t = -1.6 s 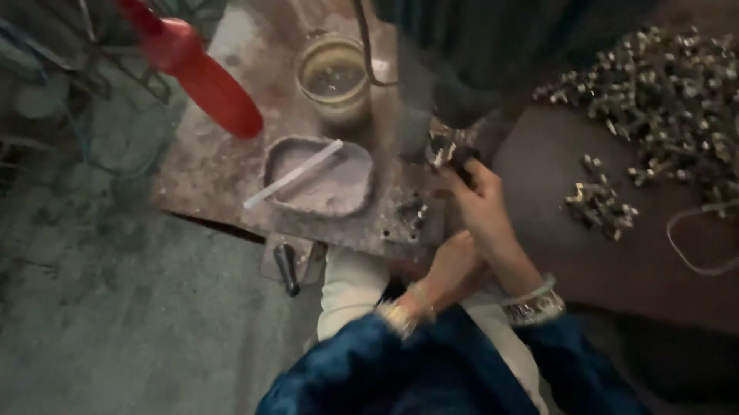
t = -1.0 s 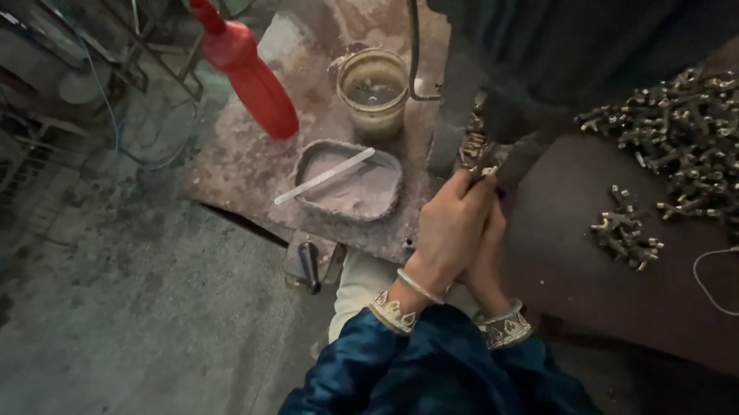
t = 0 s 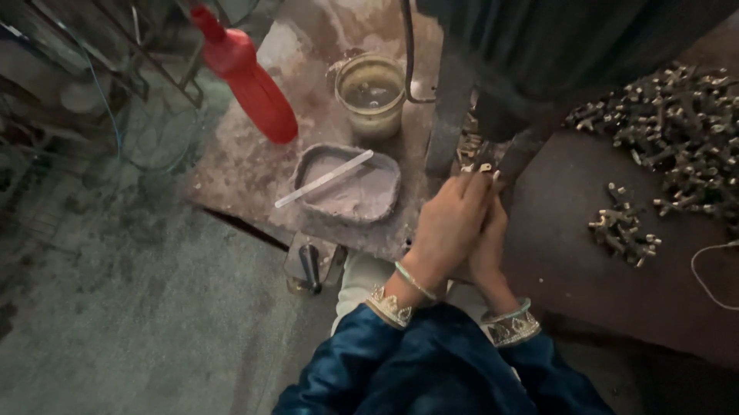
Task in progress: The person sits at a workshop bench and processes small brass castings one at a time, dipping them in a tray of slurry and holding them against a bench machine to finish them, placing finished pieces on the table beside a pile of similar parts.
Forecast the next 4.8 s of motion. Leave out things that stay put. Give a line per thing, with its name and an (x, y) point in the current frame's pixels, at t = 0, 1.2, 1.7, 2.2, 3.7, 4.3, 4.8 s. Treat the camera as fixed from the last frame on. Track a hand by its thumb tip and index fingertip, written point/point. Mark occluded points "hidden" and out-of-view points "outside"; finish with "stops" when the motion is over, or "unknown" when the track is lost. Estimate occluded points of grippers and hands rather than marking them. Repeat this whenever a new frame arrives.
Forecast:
small brass casting: (479, 169) (487, 177) (488, 178) (483, 180) (478, 176) (463, 208) hidden
dark cloth rag: hidden (482, 164) (483, 167) (480, 168) (486, 167) (478, 215) (464, 236)
left hand: (492, 198)/(490, 181) (350, 205)/(354, 196) (360, 210)/(359, 212) (390, 236)/(393, 229) (422, 249)/(414, 226) (426, 231)/(443, 206) (388, 180)/(376, 155)
right hand: (469, 201)/(477, 182) (488, 188)/(487, 194) (488, 195)/(493, 210) (483, 196)/(491, 210) (478, 191)/(476, 193) (472, 225)/(470, 217) (475, 268)/(467, 243)

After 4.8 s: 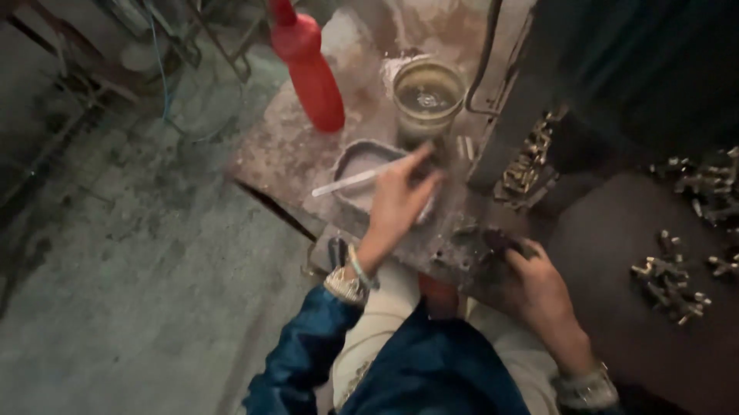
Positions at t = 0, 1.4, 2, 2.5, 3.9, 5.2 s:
small brass casting: (494, 244) (522, 171) (521, 162) (525, 168) (536, 182) (537, 185)
small brass casting: hidden (675, 273) (498, 228) (493, 221) stops
dark cloth rag: (503, 243) (544, 181) (503, 156) (501, 161) (521, 154) (524, 154)
left hand: (440, 175)/(431, 147) (650, 291)/(655, 266) (477, 264)/(502, 246) (506, 268)/(506, 263) (401, 199)/(406, 194) (475, 222)/(472, 197)
right hand: (510, 278)/(507, 252) (523, 186)/(527, 167) (491, 181)/(495, 175) (495, 168)/(510, 179) (518, 158)/(529, 173) (509, 162)/(515, 172)

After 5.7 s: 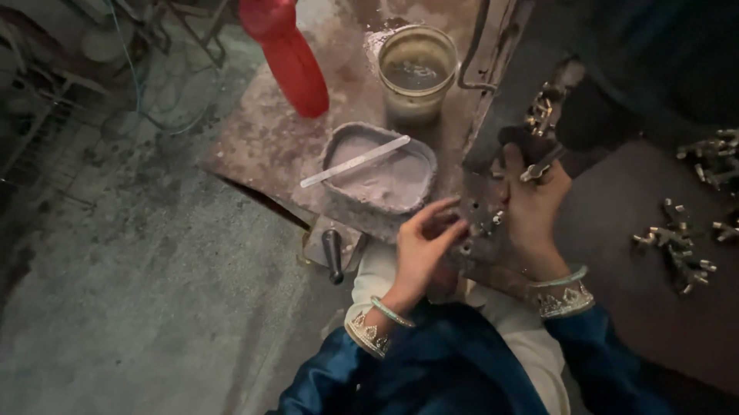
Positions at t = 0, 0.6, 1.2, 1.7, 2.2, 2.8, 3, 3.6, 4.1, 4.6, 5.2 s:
small brass casting: (493, 221) (493, 221) (479, 229) (514, 191) (528, 176) (555, 173) (546, 168) (535, 183) (538, 181) (525, 184) (528, 176)
small brass casting: hidden hidden hidden hidden hidden (594, 258) (528, 291) (481, 231) stops
dark cloth rag: (518, 142) (515, 153) (501, 228) (495, 174) (504, 148) (492, 162) (489, 159) (487, 170) (509, 152) (525, 150) (522, 146)
small brass pin: hidden hidden hidden hidden hidden hidden hidden (517, 245) (453, 221) (399, 200) (416, 196)
left hand: (461, 225)/(458, 200) (464, 190)/(469, 176) (446, 202)/(452, 179) (518, 223)/(506, 177) (498, 288)/(506, 267) (570, 260)/(576, 243) (520, 277)/(529, 264) (471, 265)/(497, 235) (531, 266)/(534, 262) (393, 205)/(398, 198) (404, 196)/(409, 189)
right hand: (509, 154)/(515, 158) (512, 196)/(513, 195) (502, 242)/(505, 226) (494, 185)/(493, 183) (500, 151)/(502, 161) (485, 167)/(488, 188) (484, 174)/(496, 191) (483, 184)/(491, 173) (499, 159)/(507, 170) (516, 147)/(521, 155) (513, 151)/(519, 170)

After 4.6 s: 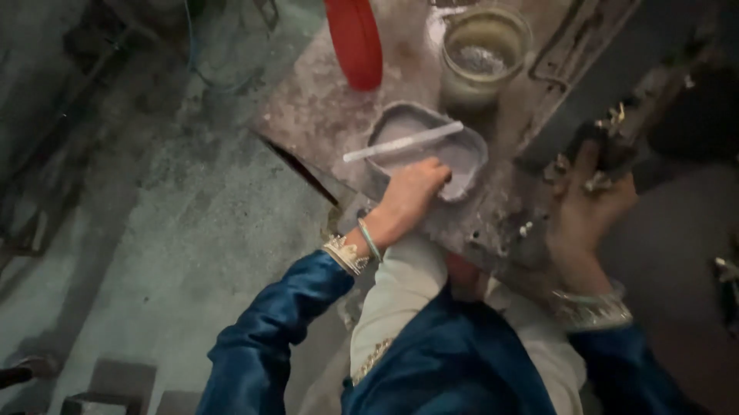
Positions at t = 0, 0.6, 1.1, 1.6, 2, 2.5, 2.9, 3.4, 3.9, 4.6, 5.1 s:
small brass casting: (597, 182) (604, 178) (595, 184) (599, 186) (591, 187) (562, 215) (499, 252) hidden hidden hidden hidden
small brass casting: (521, 231) (521, 231) (521, 231) (521, 231) (521, 231) (521, 231) (513, 223) (530, 219) (597, 178) (620, 177) (592, 170)
small brass casting: hidden hidden hidden hidden hidden hidden hidden hidden hidden outside (720, 290)
dark cloth rag: (598, 148) (595, 143) (583, 148) (590, 149) (584, 149) (554, 193) (531, 222) (552, 230) (583, 148) (577, 159) (551, 156)
small brass pin: (446, 182) (464, 181) (500, 235) (519, 208) (495, 208) hidden hidden hidden hidden hidden hidden
left hand: (438, 187)/(444, 181) (451, 179)/(457, 172) (491, 249)/(494, 234) (520, 219)/(518, 198) (496, 219)/(494, 194) (528, 207)/(555, 184) (499, 250)/(501, 234) (533, 233)/(527, 211) (535, 212)/(533, 177) (731, 278)/outside (576, 291)/(593, 271)
right hand: (589, 143)/(592, 152) (583, 146)/(585, 169) (578, 147)/(580, 169) (578, 149)/(575, 174) (572, 153)/(568, 167) (538, 205)/(540, 197) (504, 281)/(511, 245) (539, 240)/(552, 226) (576, 152)/(573, 161) (570, 161)/(558, 164) (541, 177)/(549, 182)

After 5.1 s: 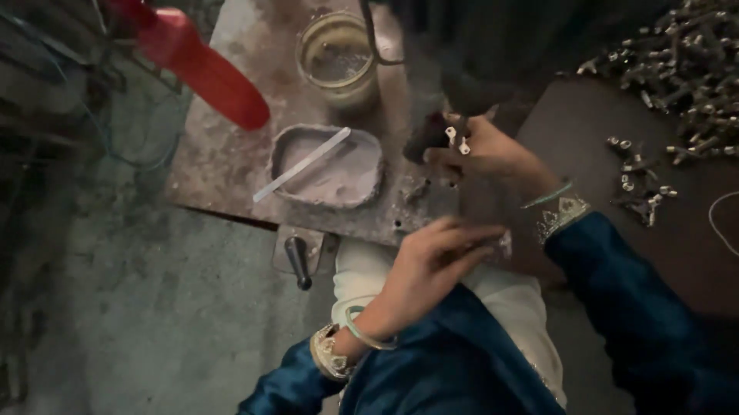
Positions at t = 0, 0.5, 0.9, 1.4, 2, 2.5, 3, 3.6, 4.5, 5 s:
small brass casting: (457, 139) (451, 146) (450, 145) (468, 147) (446, 154) (448, 156) (447, 157) (444, 162) (394, 265) hidden
small brass casting: (499, 242) (410, 205) (401, 222) (401, 222) (401, 222) (401, 222) (401, 222) (401, 222) (424, 218) (417, 205)
dark cloth rag: (427, 137) (425, 139) (428, 131) (456, 119) (446, 119) (442, 123) (443, 122) (438, 131) (453, 213) (464, 189)
small brass pin: hidden (485, 219) (485, 219) (365, 196) (356, 199) (407, 230) (397, 200) (387, 207) hidden hidden
left hand: (482, 253)/(490, 230) (429, 222)/(430, 204) (474, 215)/(474, 191) (366, 213)/(369, 203) (352, 198)/(356, 188) (408, 242)/(405, 229) (412, 216)/(402, 199) (399, 212)/(388, 187) (404, 240)/(408, 217) (429, 206)/(419, 184)
right hand: (426, 159)/(437, 160) (424, 151)/(436, 153) (419, 149)/(435, 157) (464, 124)/(481, 131) (433, 126)/(451, 143) (439, 126)/(448, 140) (440, 129)/(445, 139) (431, 133)/(441, 146) (460, 268)/(449, 230) (452, 213)/(455, 186)

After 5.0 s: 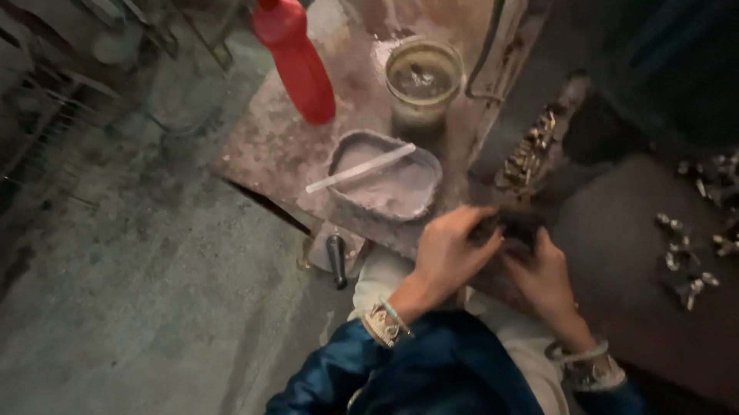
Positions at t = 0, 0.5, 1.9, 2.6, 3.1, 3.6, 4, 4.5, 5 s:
small brass casting: (499, 228) (550, 190) (541, 182) (539, 192) (540, 195) (540, 186) (542, 186) (549, 207) (546, 203)
small brass casting: hidden hidden (669, 236) (582, 288) (499, 235) (488, 250) stops
dark cloth rag: (521, 227) (526, 173) hidden (506, 180) (506, 179) (512, 167) (517, 164) (538, 177) (536, 172)
left hand: (501, 233)/(495, 210) (487, 236)/(478, 206) (642, 266)/(644, 247) (536, 291)/(544, 269) (481, 271)/(489, 250) (557, 246)/(565, 235) (545, 266)/(551, 261) (436, 250)/(439, 236) (413, 217)/(410, 218)
right hand: (503, 246)/(512, 221) (528, 176)/(530, 181) (517, 181)/(523, 173) (496, 195)/(506, 196) (501, 191)/(509, 194) (501, 174)/(510, 178) (502, 174)/(509, 183) (522, 182)/(529, 197) (531, 171)/(532, 179)

